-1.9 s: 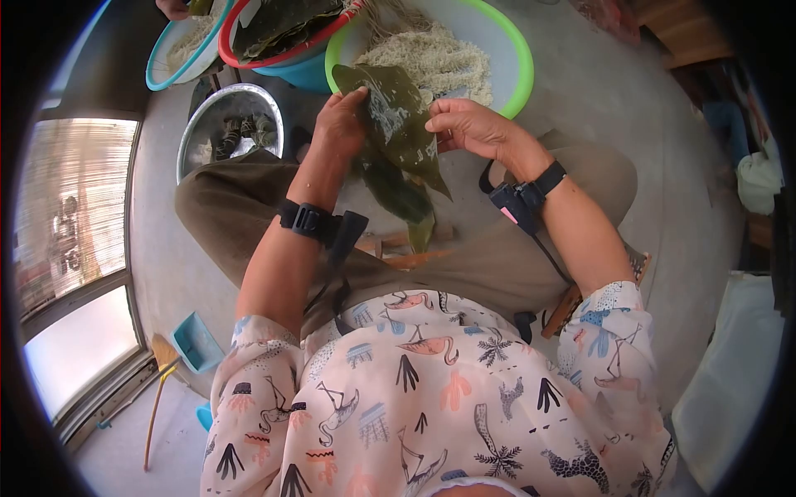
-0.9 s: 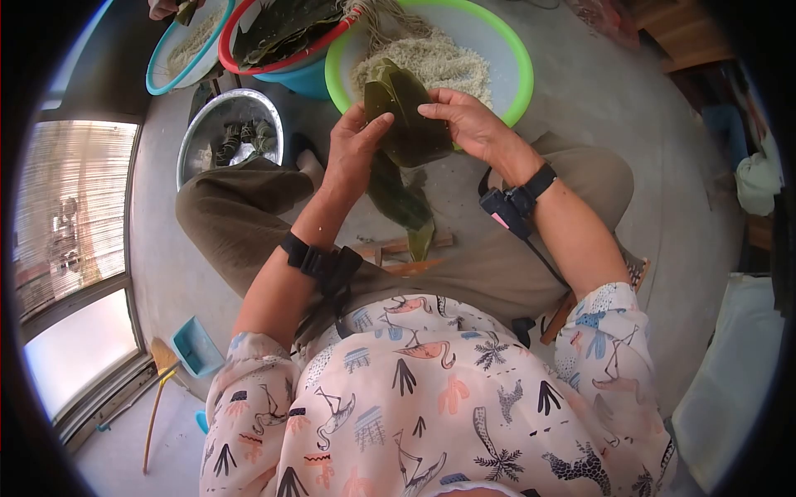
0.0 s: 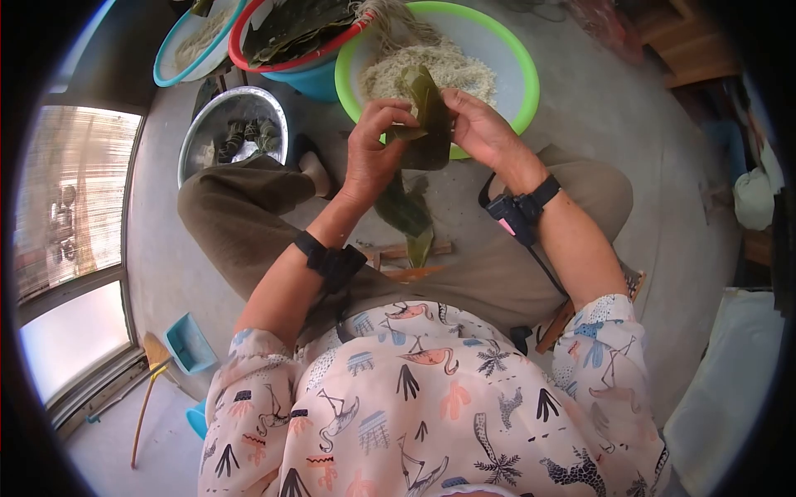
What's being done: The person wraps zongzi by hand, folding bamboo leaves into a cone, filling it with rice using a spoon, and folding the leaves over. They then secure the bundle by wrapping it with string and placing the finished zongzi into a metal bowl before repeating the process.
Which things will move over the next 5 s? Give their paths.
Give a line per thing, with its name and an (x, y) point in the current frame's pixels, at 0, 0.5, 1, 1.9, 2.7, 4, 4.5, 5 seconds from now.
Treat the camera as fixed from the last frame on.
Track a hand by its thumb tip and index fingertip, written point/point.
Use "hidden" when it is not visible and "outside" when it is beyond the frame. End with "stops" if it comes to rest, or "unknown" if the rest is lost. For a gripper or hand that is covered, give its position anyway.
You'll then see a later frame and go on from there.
dark green bamboo leaf: (427, 122) (432, 128) (415, 129) (398, 206) stops
broad olive-green bamboo leaf: hidden hidden hidden hidden (311, 30) (381, 75) (361, 13) (397, 51)
left hand: (409, 136)/(412, 124) (414, 138)/(415, 130) (402, 136)/(395, 114) (332, 116)/(327, 105) (278, 35)/(278, 37) (346, 74)/(337, 68) (349, 20)/(357, 14) (380, 30)/(392, 21)
right hand: (448, 92)/(432, 90) (452, 82)/(438, 82) (437, 106)/(434, 104) (430, 103)/(422, 104) (374, 68)/(370, 73) (403, 62)/(391, 56) (446, 17)/(418, 29) (435, 16)/(424, 16)

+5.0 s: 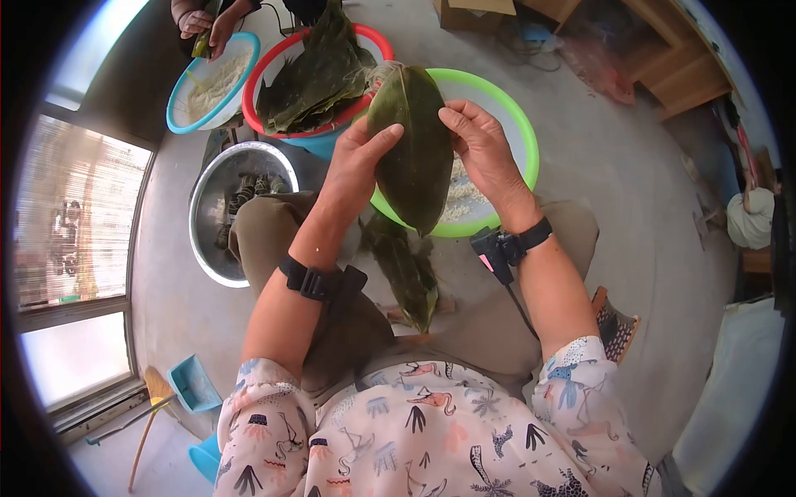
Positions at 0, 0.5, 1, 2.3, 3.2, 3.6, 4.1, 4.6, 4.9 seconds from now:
broad olive-green bamboo leaf: (412, 147) (414, 151) (423, 153) (421, 174) (395, 147) (378, 142) (384, 150) (381, 142) (356, 132)
olive-green bamboo leaf with pale patch: hidden hidden hidden hidden (422, 129) (411, 132) (401, 137) (443, 130) (451, 131)
left hand: (397, 127)/(407, 114) (389, 127)/(399, 112) (411, 132)/(394, 110) (446, 158)/(424, 120) (376, 116)/(405, 120) (346, 115)/(370, 108) (381, 121)/(391, 114) (357, 108)/(373, 107) (311, 110)/(329, 102)
right hand: (447, 111)/(436, 109) (460, 102)/(439, 109) (455, 114)/(441, 114) (441, 128)/(438, 131) (436, 130)/(431, 137) (437, 129)/(424, 133) (433, 130)/(418, 132) (440, 133)/(430, 123) (478, 117)/(463, 104)

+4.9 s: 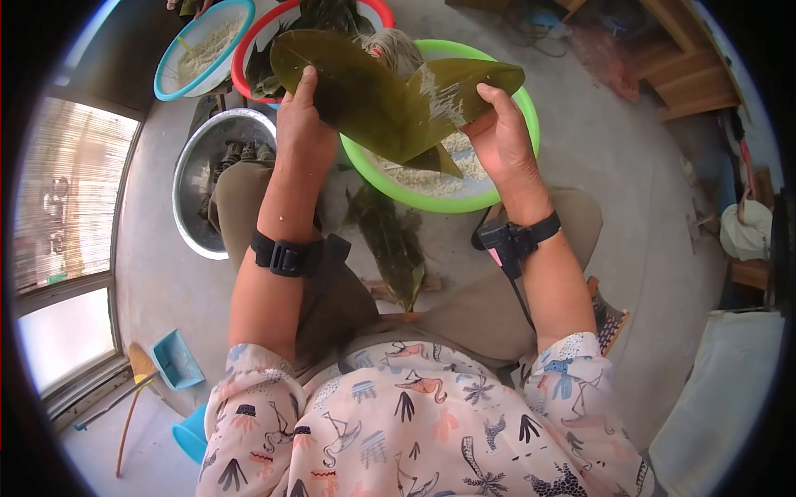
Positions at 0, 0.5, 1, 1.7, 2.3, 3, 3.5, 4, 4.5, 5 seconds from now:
broad olive-green bamboo leaf: (351, 94) (347, 90) (369, 98) (377, 94) (383, 90) (407, 150) (418, 166) (405, 156) (401, 161) (424, 159)
olive-green bamboo leaf with pale patch: (454, 99) (512, 89) (482, 5) (316, 81) (313, 74) (358, 95) hidden hidden hidden hidden
left hand: (303, 69)/(324, 62) (289, 74)/(304, 60) (324, 83)/(346, 72) (326, 86)/(356, 67) (343, 78)/(351, 66) (385, 110)/(392, 101) (406, 116)/(411, 114) (366, 94)/(376, 94) (364, 99)/(370, 96) (412, 135)/(416, 125)
right hand: (485, 87)/(468, 72) (557, 81)/(536, 61) (526, 12)/outside (434, 116)/(437, 106) (468, 138)/(464, 140) (432, 153)/(424, 143) (436, 128)/(432, 130) (423, 164)/(418, 158) (426, 181)/(415, 167) (437, 137)/(430, 133)

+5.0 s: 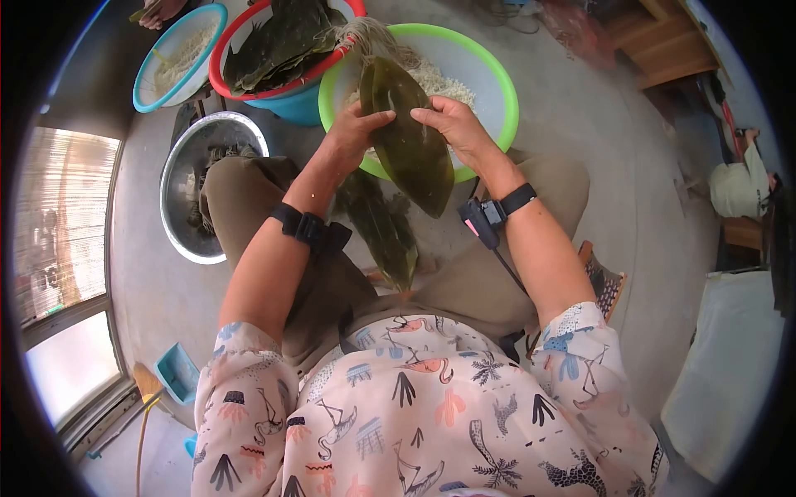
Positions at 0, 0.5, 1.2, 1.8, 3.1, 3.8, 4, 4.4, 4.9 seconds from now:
broad olive-green bamboo leaf: (405, 134) (406, 132) (411, 139) (417, 147) (424, 151) (417, 154) (417, 157) (417, 153) (406, 157)
left hand: (392, 112)/(395, 103) (393, 104)/(397, 96) (389, 102)/(394, 90) (389, 114)/(410, 92) (387, 111)/(394, 80) (400, 109)/(398, 114) stops
right hand: (416, 112)/(409, 110) (412, 103)/(403, 104) (417, 99)/(404, 98) (426, 100)/(410, 98) (429, 100)/(421, 105) (412, 108)/(408, 111) (412, 110)/(410, 111) (416, 101)/(412, 103) (414, 116)/(414, 112)

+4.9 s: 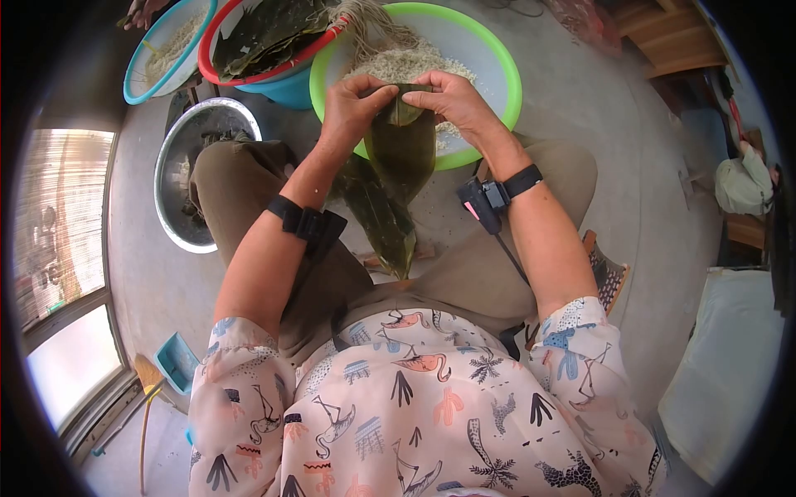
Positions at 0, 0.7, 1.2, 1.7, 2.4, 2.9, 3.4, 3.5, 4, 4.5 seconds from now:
broad olive-green bamboo leaf: (402, 140) (399, 135) (397, 127) (381, 109) (377, 106) (407, 151) (403, 154) (403, 152) (412, 143) (414, 148)
left hand: (394, 90)/(391, 93) (401, 99)/(394, 87) (391, 86)/(380, 71) (355, 71)/(340, 62) (347, 66)/(333, 58) (406, 100)/(400, 86) (404, 108)/(391, 93) (405, 111)/(392, 95) (408, 119)/(404, 91) (399, 88)/(400, 87)
right hand: (410, 97)/(410, 93) (414, 86)/(416, 85) (409, 93)/(417, 95) (399, 126)/(400, 119) (397, 138)/(392, 129) (423, 83)/(427, 88) (404, 96)/(417, 91) (404, 94)/(416, 89) (419, 92)/(422, 89) (421, 95)/(423, 92)

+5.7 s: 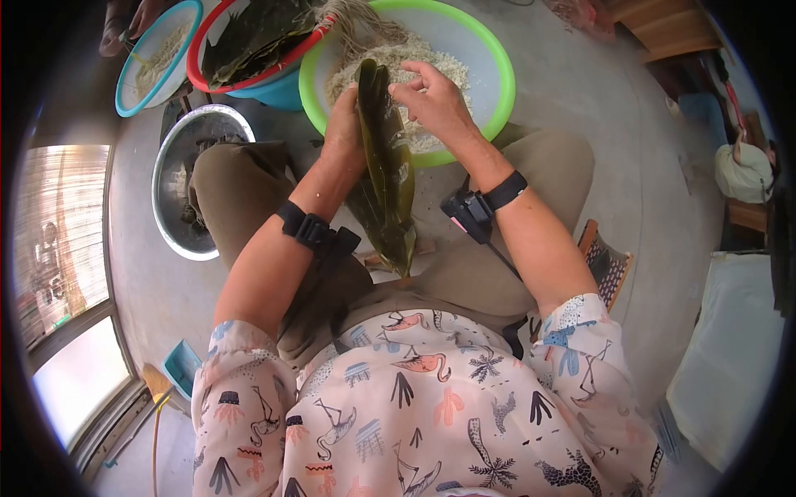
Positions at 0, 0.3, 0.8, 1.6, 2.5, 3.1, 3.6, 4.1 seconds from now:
broad olive-green bamboo leaf: (384, 143) (348, 139) (315, 146) (325, 146) (346, 143) (356, 145) (359, 144) (345, 145)
white spoon: hidden (390, 119) hidden hidden (347, 70) (336, 85) (337, 84) (359, 69)
left hand: (358, 87)/(384, 86) (318, 87)/(342, 89) (284, 94)/(307, 91) (293, 94)/(317, 88) (316, 91)/(338, 91) (311, 88)/(339, 88) (338, 98)/(343, 90) (328, 112)/(329, 97)
right hand: (393, 93)/(405, 68) (431, 90)/(432, 85) (370, 120)/(367, 121) (413, 93)/(417, 90) (369, 62)/(357, 61) (348, 71)/(346, 72) (348, 72)/(344, 67) (374, 62)/(367, 58)

